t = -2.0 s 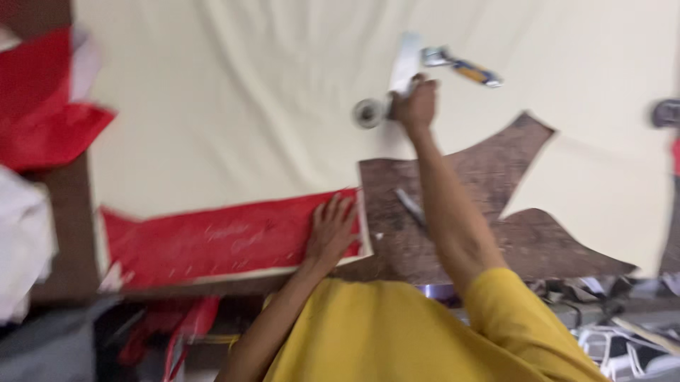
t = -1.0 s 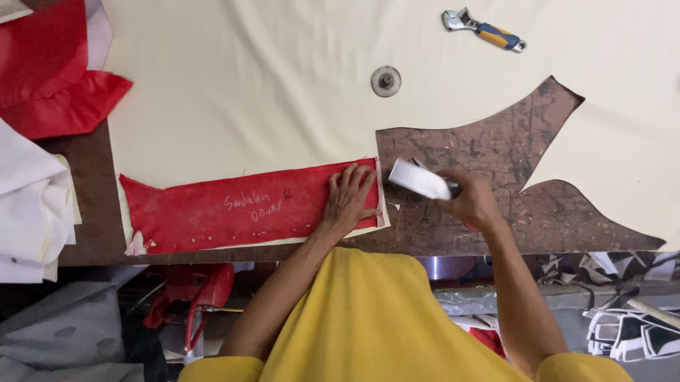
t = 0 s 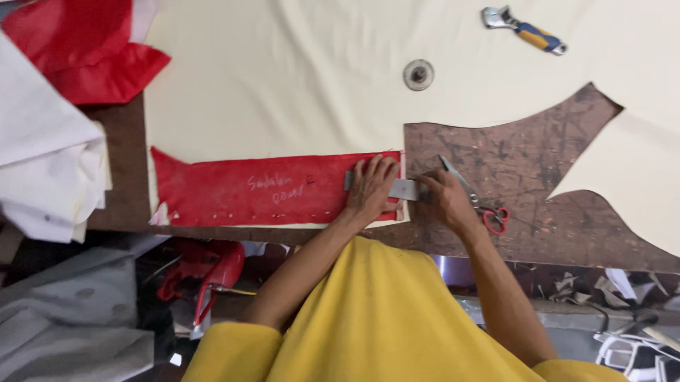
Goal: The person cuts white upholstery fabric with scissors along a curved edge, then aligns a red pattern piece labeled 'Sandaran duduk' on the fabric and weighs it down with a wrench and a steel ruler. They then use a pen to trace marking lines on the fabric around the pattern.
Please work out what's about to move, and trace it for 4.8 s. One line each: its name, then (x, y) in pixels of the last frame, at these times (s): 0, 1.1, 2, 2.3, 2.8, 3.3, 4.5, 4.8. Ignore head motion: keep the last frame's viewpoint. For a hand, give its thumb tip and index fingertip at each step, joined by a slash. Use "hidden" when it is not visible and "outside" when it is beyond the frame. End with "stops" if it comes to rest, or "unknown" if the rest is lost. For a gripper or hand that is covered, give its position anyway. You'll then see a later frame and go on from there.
steel ruler: (387, 186) (359, 185) stops
left hand: (400, 206)/(397, 164) (397, 209)/(396, 165) (177, 164)/(150, 159) (178, 165)/(162, 163) stops
right hand: (419, 204)/(416, 176) (402, 197)/(407, 169) (400, 188)/(409, 169) (400, 189)/(410, 174) (401, 188)/(411, 175) (437, 149)/(442, 145) (424, 141)/(432, 144) (431, 145)/(437, 149)

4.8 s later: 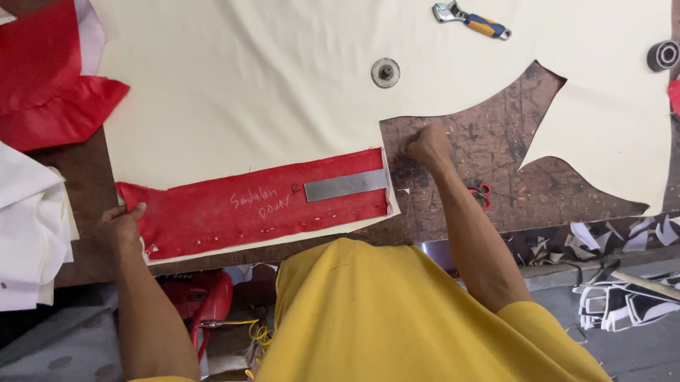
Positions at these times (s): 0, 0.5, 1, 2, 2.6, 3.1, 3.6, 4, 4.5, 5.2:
round metal weight: (385, 72) (385, 72) (385, 72) (385, 72) (380, 74) (264, 139) (145, 209) (138, 208) stops
red pattern piece with handwriting: (256, 206) (254, 207) (254, 208) (252, 209) (265, 199) (260, 199) (257, 192) (251, 196) (256, 198) (270, 203)
left hand: (145, 199)/(128, 201) (145, 202)/(128, 203) (145, 200)/(129, 203) (145, 199)/(125, 202) (131, 196)/(126, 207) (139, 202)/(132, 203) (147, 204)/(143, 202) (142, 208)/(141, 205) (157, 223)/(152, 226) (172, 246)/(170, 249)
right hand: (403, 139)/(409, 142) (420, 195)/(426, 191) (408, 143)/(415, 145) (469, 220)/(467, 223) (378, 78)/(380, 58) (274, 139)/(264, 129) (154, 207)/(135, 199) (149, 206)/(125, 196) (157, 204)/(137, 188) (347, 202)/(342, 196)

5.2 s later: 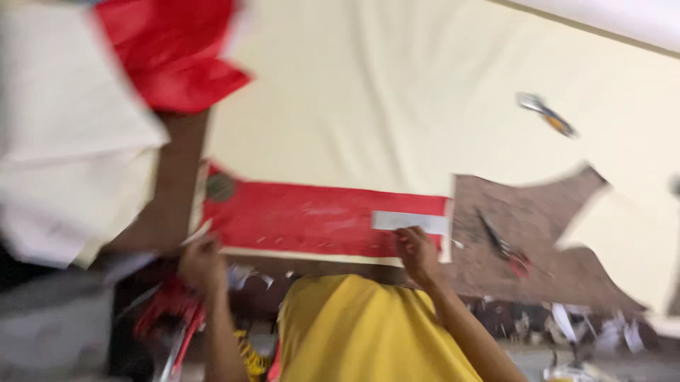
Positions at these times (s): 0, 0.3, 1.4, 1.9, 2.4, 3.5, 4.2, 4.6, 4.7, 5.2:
blue and yellow adjustable wrench: (546, 115) (546, 115) hidden (363, 179) (259, 222) (232, 226) (249, 230) stops
left hand: (216, 235)/(212, 237) (207, 231)/(196, 235) (254, 284)/(241, 278) (200, 225)/(173, 218) (204, 236)/(200, 230) (214, 235)/(205, 233) (225, 259)/(230, 248) (219, 261)/(227, 247) (218, 261)/(226, 247) (236, 257)/(238, 245)
right hand: (399, 239)/(396, 233) (446, 233)/(447, 224) (490, 139)/(490, 130) (385, 196)/(385, 180) (281, 232)/(279, 216) (266, 237)/(257, 211) (449, 269)/(453, 267) (434, 264)/(437, 262) (434, 264)/(436, 262) (431, 268)/(433, 265)

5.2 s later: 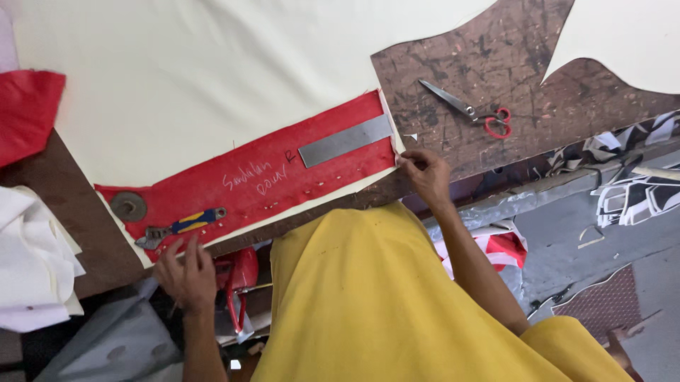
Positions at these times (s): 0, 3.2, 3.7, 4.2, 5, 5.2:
left hand: (202, 245)/(195, 235) (363, 160)/(366, 145) (378, 155)/(380, 139) stops

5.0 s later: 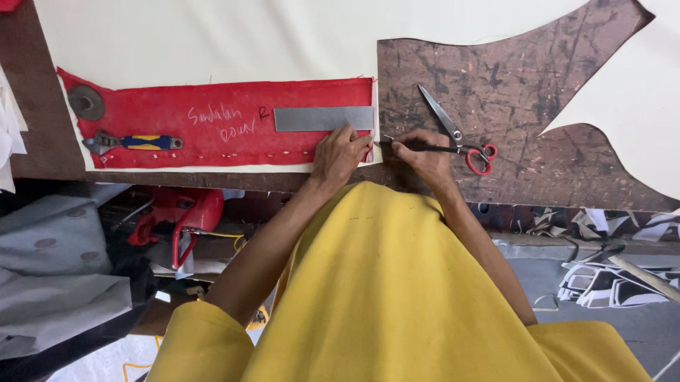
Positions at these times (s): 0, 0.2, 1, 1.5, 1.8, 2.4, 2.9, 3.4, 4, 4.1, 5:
black pen: (421, 146) (421, 149) (420, 154) (423, 148) (424, 112) (420, 96) (442, 115) (409, 124) (399, 141) (404, 138) (431, 171)
left hand: (366, 149)/(372, 136) (366, 150)/(371, 136) (366, 150)/(372, 136) (368, 147)/(371, 135) (371, 104)/(371, 89) (370, 93)/(373, 75) (303, 94)/(295, 77) (243, 105)/(217, 86) (331, 127)/(323, 99) (343, 131)/(336, 100) (346, 165)/(362, 157)
right hand: (396, 143)/(399, 139) (396, 146)/(399, 141) (396, 157)/(399, 151) (402, 148)/(401, 143) (401, 110)/(405, 100) (399, 91)/(400, 83) (420, 104)/(419, 100) (390, 116)/(391, 109) (394, 138)/(396, 131) (399, 139)/(402, 130) (422, 161)/(423, 156)

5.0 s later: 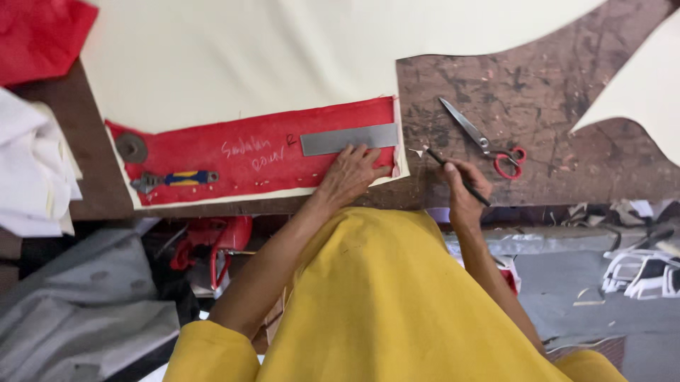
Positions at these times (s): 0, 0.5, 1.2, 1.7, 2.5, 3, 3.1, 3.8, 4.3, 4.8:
black pen: (458, 176) (420, 212) (398, 201) (402, 199) (427, 202) (383, 202) (379, 200) (410, 197) (353, 201) (357, 198)
left hand: (371, 178)/(386, 168) (386, 167)/(399, 170) (388, 167)/(400, 169) (387, 168)/(400, 170) (383, 167)/(390, 168) (352, 171)/(359, 175) (353, 169)/(360, 174) (354, 171)/(361, 174) (323, 169)/(332, 174) (324, 168)/(338, 173)
right hand: (448, 167)/(448, 161) (406, 202)/(411, 197) (382, 192)/(387, 187) (387, 191)/(393, 185) (410, 193)/(413, 184) (367, 198)/(372, 190) (364, 197)/(370, 188) (395, 189)/(400, 182) (339, 200)/(343, 194) (345, 194)/(349, 189)

